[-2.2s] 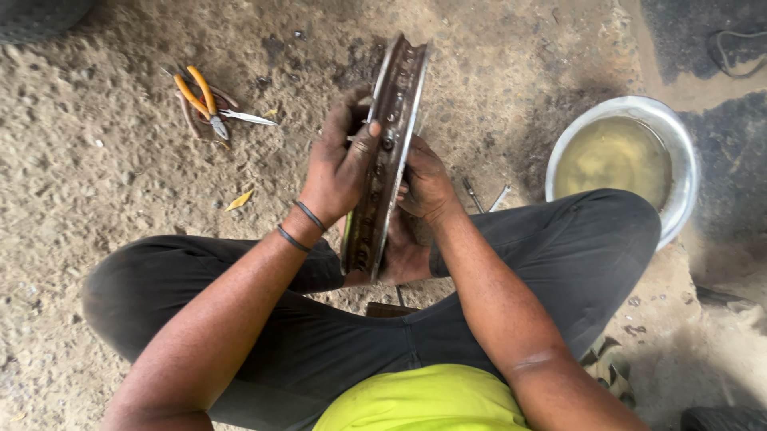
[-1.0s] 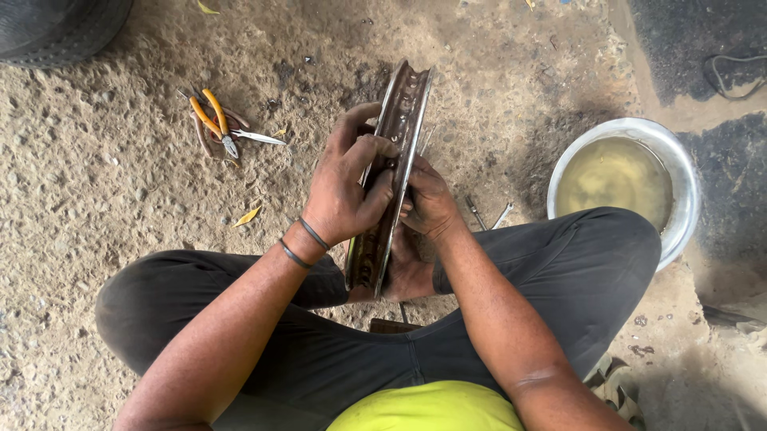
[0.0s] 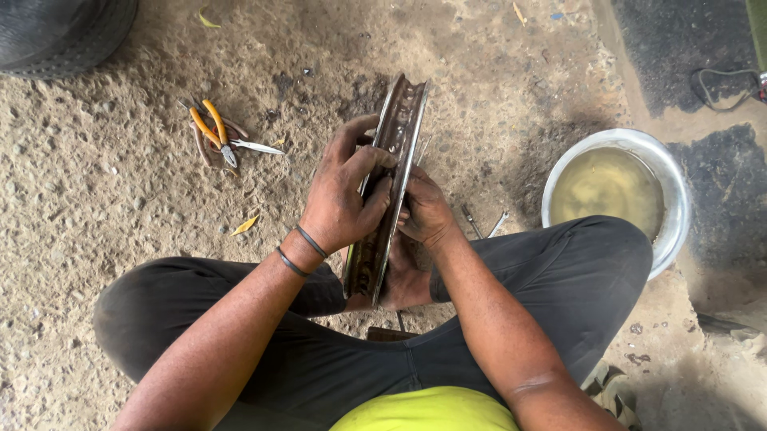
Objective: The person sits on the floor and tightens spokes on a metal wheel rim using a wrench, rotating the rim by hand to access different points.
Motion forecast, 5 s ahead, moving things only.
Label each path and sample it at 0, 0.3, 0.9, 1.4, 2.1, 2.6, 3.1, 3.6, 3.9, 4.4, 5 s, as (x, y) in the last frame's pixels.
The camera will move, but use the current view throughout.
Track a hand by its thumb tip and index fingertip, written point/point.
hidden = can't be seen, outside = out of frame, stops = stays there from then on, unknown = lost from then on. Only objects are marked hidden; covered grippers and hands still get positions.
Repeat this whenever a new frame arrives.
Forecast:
rusty spoked metal wheel rim: (387, 189) (389, 191) (410, 193) (422, 203) (419, 205) (421, 198) (417, 196) (407, 194) (388, 183) (398, 186) (408, 187)
small steel wrench: hidden hidden hidden hidden (547, 167) (464, 177) (448, 181) (443, 179) (403, 221) (426, 192) (444, 170)
left hand: (386, 182)/(386, 164) (387, 182)/(388, 163) (404, 183)/(400, 170) (418, 181)/(411, 165) (390, 150)/(392, 147) (426, 204)/(416, 198) (423, 196)/(402, 215) (408, 188)/(404, 201) (389, 164)/(393, 177) (404, 170)/(400, 183) (413, 171)/(403, 167)
right hand: (401, 175)/(386, 171) (402, 173)/(385, 169) (440, 157)/(439, 142) (425, 178)/(427, 170) (533, 163)/(533, 167) (470, 167)/(461, 170) (441, 180)/(432, 168) (434, 179)/(432, 179) (400, 216)/(402, 198) (427, 185)/(428, 172) (442, 166)/(433, 166)

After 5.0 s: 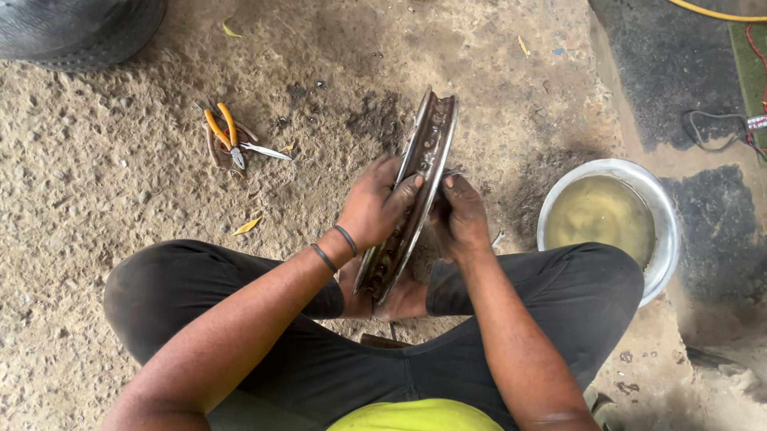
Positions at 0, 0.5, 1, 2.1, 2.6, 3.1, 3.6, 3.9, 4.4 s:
rusty spoked metal wheel rim: (411, 195) (429, 210) (433, 188) (424, 208) (423, 199) (423, 198) (435, 202) (435, 207) (429, 207)
small steel wrench: (447, 182) hidden hidden (444, 224) (444, 233) (460, 185) hidden hidden hidden
left hand: (417, 180)/(408, 177) (449, 226)/(431, 164) (437, 247)/(441, 226) (428, 207)/(416, 183) (426, 205)/(422, 213) (428, 206)/(427, 201) (448, 221)/(432, 162) (445, 246)/(397, 227) (393, 242)/(393, 246)
right hand: (445, 178)/(436, 178) (429, 183)/(418, 181) (432, 177)/(424, 173) (444, 218)/(436, 205) (446, 231)/(446, 225) (462, 189)/(459, 187) (431, 194)/(422, 196) (431, 185)/(420, 180) (446, 185)/(438, 179)

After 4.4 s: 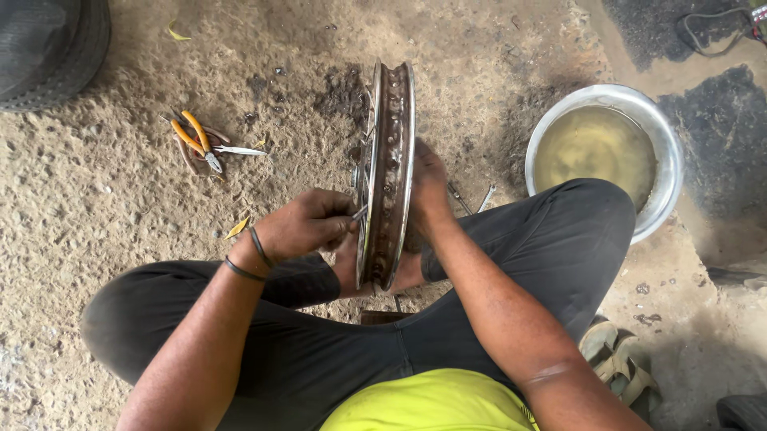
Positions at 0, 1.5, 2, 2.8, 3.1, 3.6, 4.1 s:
rusty spoked metal wheel rim: (387, 177) (374, 171) (375, 171) (387, 172) (386, 173) (376, 174) (372, 171)
small steel wrench: hidden (400, 202) (403, 169) hidden hidden hidden hidden
left hand: (353, 221)/(356, 225) (376, 180)/(376, 188) (375, 181)/(380, 189) (393, 188)/(362, 135) (369, 221)/(370, 220) (323, 170)/(335, 159) (366, 183)/(343, 148)
right hand: (404, 151)/(395, 147) (399, 195)/(385, 167) (408, 165)/(412, 163) (382, 175)/(384, 163) (386, 176)/(386, 167) (426, 155)/(416, 158) (421, 172)/(403, 161)

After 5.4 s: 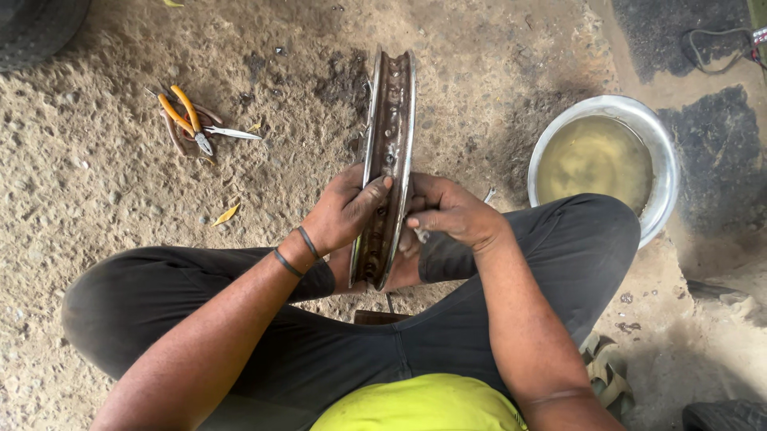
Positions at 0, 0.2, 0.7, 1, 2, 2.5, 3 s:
small steel wrench: (416, 227) (414, 191) hidden hidden (472, 156) (421, 192) (424, 174)
left hand: (386, 181)/(390, 186) (387, 180)/(387, 187) (406, 190)/(375, 122) (381, 234)/(356, 230) (385, 196)/(370, 186) (397, 186)/(392, 183) (396, 185)/(397, 190)
right hand: (413, 220)/(395, 197) (424, 186)/(426, 181) (393, 173)/(396, 162) (384, 180)/(387, 166) (467, 153)/(450, 145) (407, 192)/(401, 170) (429, 179)/(430, 177)

